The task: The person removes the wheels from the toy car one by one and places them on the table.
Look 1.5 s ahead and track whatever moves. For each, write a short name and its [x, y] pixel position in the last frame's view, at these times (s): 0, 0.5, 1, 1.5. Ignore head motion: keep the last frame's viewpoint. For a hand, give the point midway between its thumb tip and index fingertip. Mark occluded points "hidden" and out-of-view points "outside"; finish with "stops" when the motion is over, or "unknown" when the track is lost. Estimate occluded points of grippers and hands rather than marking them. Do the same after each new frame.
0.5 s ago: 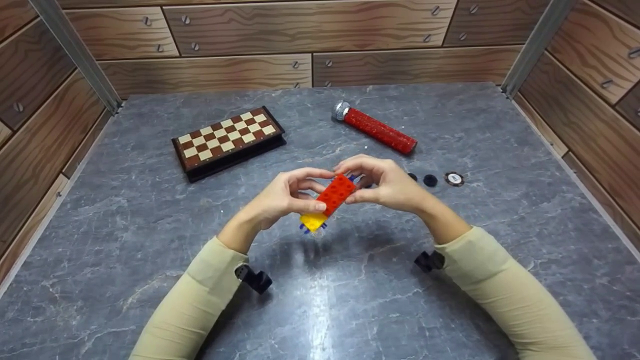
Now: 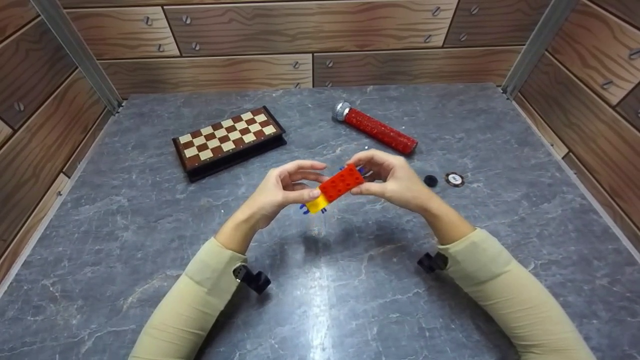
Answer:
red, yellow and blue block toy car: [334, 189] [336, 173] [326, 178] hidden
left hand: [332, 185] [323, 180] [313, 182] unknown

